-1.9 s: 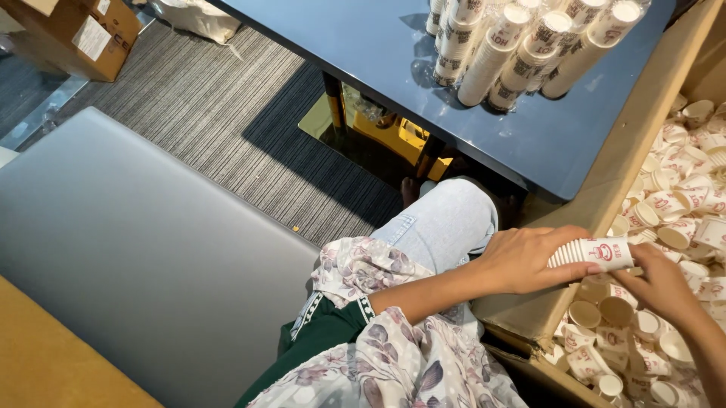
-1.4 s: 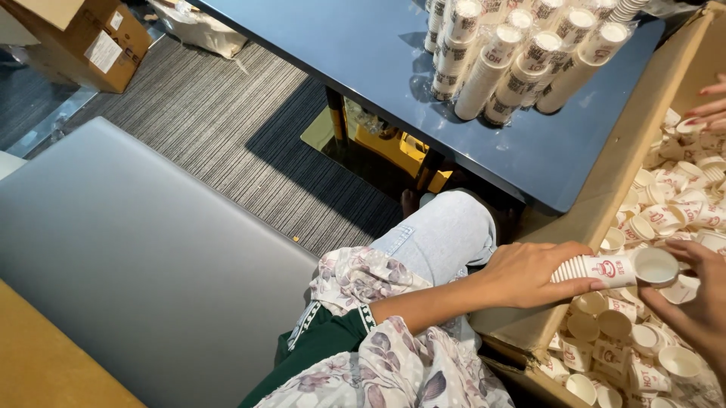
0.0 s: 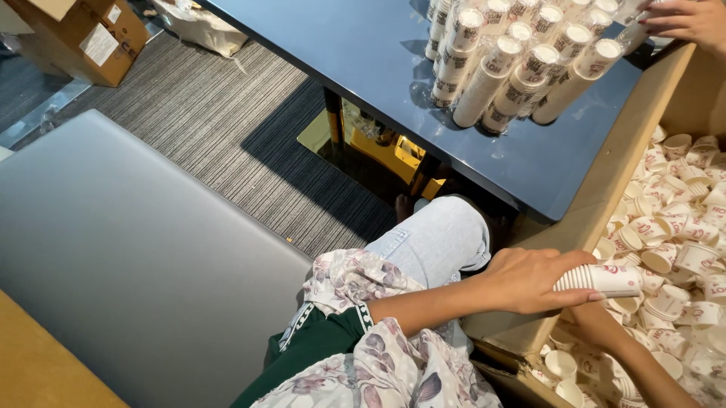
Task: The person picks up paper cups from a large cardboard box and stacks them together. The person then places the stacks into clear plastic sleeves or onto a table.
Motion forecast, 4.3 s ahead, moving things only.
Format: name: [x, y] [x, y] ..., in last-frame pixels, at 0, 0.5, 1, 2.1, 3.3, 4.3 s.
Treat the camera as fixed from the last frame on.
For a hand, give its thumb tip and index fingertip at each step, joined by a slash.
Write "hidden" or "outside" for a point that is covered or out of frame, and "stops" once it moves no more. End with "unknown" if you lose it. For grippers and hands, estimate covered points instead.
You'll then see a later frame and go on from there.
tall stack of paper cups: [594, 281] [592, 282] [579, 277] [534, 250] [544, 264] [549, 274]
paper cup: hidden [680, 272] [604, 274] hidden hidden hidden
left hand: [594, 299]/[593, 262] [594, 300]/[590, 265] [589, 297]/[584, 258] [532, 266]/[545, 224] [541, 279]/[559, 240] [545, 286]/[557, 252]
right hand: [558, 320]/[556, 303] [688, 271]/[684, 255] [606, 284]/[611, 245] [594, 345]/[582, 327] [612, 279]/[629, 246] [588, 283]/[591, 254]

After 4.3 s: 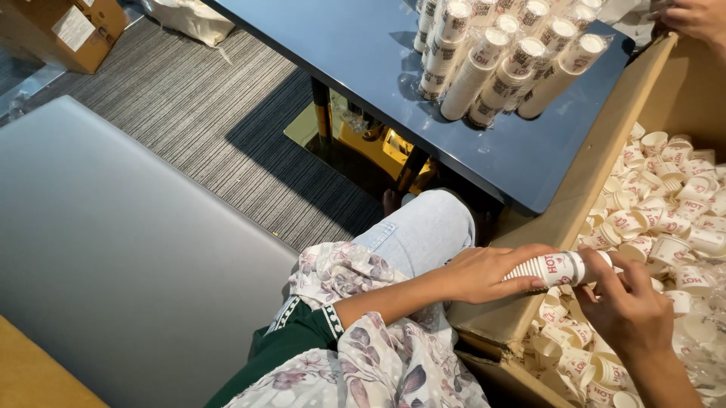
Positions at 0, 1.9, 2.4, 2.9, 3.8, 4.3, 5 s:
tall stack of paper cups: [542, 271] [531, 263] [455, 237] [445, 231] [574, 271] [576, 270] [569, 272]
paper cup: hidden [603, 269] [503, 226] [471, 219] hidden hidden hidden
left hand: [539, 283]/[551, 250] [522, 274]/[546, 232] [457, 249]/[471, 211] [447, 246]/[457, 209] [569, 269]/[584, 243] [572, 267]/[583, 244] [565, 269]/[577, 240]
right hand: [580, 280]/[583, 251] [588, 274]/[596, 227] [483, 236]/[484, 208] [487, 209]/[464, 183] [589, 264]/[594, 251] [658, 248]/[654, 228] [595, 254]/[607, 259]

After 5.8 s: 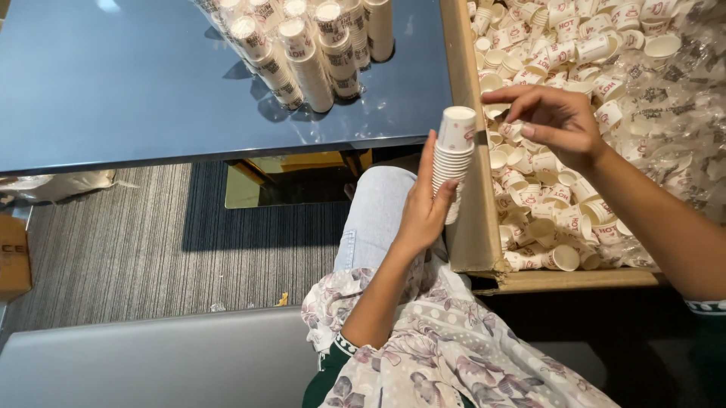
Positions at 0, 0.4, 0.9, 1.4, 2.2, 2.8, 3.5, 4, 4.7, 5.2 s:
tall stack of paper cups: [453, 159] [391, 95] [400, 80] [402, 81] [408, 82] [409, 83] [412, 81] [412, 76] [429, 75] [429, 75]
clear plastic sleeve: hidden hidden hidden hidden hidden hidden hidden hidden [582, 68] [491, 74]
left hand: [454, 175]/[434, 135] [405, 113]/[370, 91] [413, 102]/[383, 81] [416, 107]/[388, 83] [421, 108]/[393, 85] [423, 109]/[395, 86] [424, 109]/[396, 83] [425, 103]/[395, 82] [491, 121]/[464, 96] [400, 91]/[401, 90]
right hand: [523, 136]/[512, 130] [555, 102]/[555, 86] [510, 82]/[513, 72] [483, 4]/[489, 5] [500, 36]/[488, 13] [513, 23]/[517, 24] [470, 75]/[454, 62] [669, 50]/[669, 38] [605, 72]/[622, 28] [602, 46]/[609, 42]

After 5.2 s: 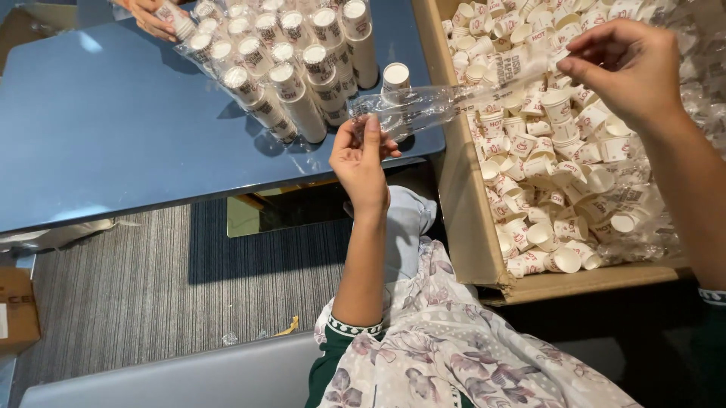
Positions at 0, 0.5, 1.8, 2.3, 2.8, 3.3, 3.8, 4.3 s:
tall stack of paper cups: [395, 102] [395, 102] [395, 102] [395, 102] [395, 102] [395, 102] [364, 117] [399, 161]
clear plastic sleeve: [459, 96] [412, 96] [336, 101] [441, 46] [378, 51] [394, 99] [371, 114] [405, 163]
left hand: [373, 121]/[374, 119] [355, 131]/[356, 130] [378, 111]/[393, 92] [368, 97]/[372, 82] [382, 112]/[375, 94] [383, 146]/[383, 124] [383, 141]/[380, 133] [417, 143]/[402, 115]
right hand: [561, 62]/[568, 58] [495, 65]/[494, 51] [415, 60]/[408, 68] [424, 64]/[423, 59] [415, 76]/[415, 89] [413, 120]/[410, 127] [400, 105]/[394, 118] [436, 106]/[428, 110]

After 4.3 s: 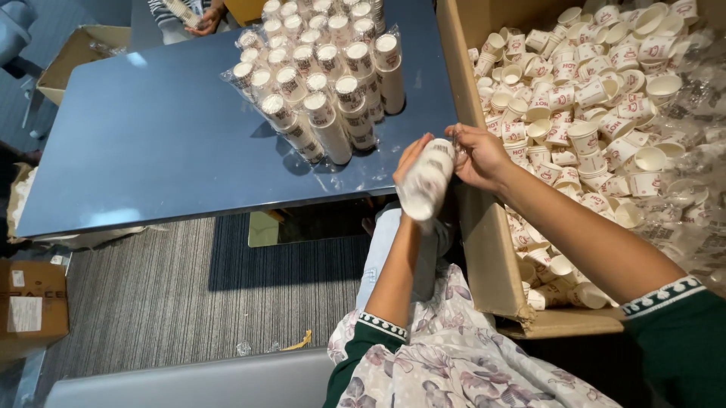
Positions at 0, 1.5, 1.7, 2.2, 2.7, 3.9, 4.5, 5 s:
tall stack of paper cups: [427, 179] [490, 208] [483, 214] [526, 204] [553, 186] [255, 135] [252, 142] [263, 128]
clear plastic sleeve: [425, 181] [481, 208] [473, 215] [521, 204] [553, 186] [255, 135] [252, 142] [263, 128]
left hand: [440, 162]/[427, 136] [447, 139]/[466, 155] [451, 142]/[472, 154] [499, 141]/[505, 139] [483, 141]/[494, 130] [349, 127]/[317, 133] [322, 139]/[231, 158] [333, 134]/[246, 138]
right hand: [460, 128]/[451, 132] [516, 130]/[515, 132] [494, 151]/[491, 148] [526, 133]/[531, 143] [523, 129]/[516, 145] [526, 133]/[525, 123] [535, 131]/[538, 119] [537, 134]/[541, 121]

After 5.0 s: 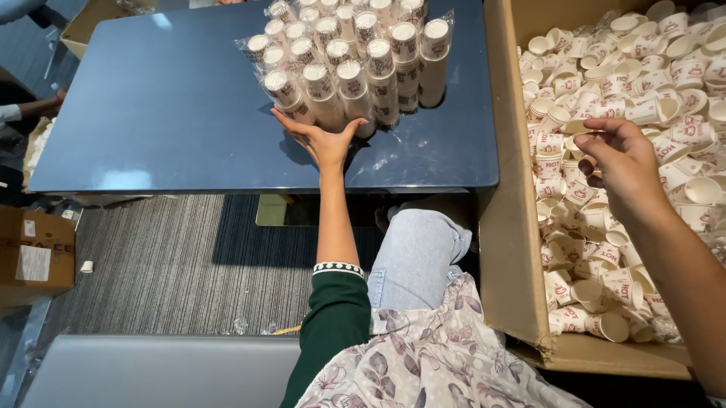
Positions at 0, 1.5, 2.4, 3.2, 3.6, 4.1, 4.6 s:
short stack of paper cups: hidden [588, 196] [605, 215] [591, 194] [580, 194] [591, 209] [582, 207]
paper cup: hidden hidden hidden hidden [655, 185] [639, 194] hidden
left hand: [361, 116]/[272, 110] [589, 231]/[587, 175] [603, 237]/[598, 196] [590, 209]/[583, 180] [569, 199]/[568, 178] [572, 200]/[586, 196] [586, 214]/[580, 193]
right hand: [581, 140]/[588, 127] [615, 208]/[599, 167] [575, 99]/[599, 85] [609, 227]/[593, 224] [634, 206]/[626, 186] [660, 205]/[612, 178] [620, 155]/[561, 169]

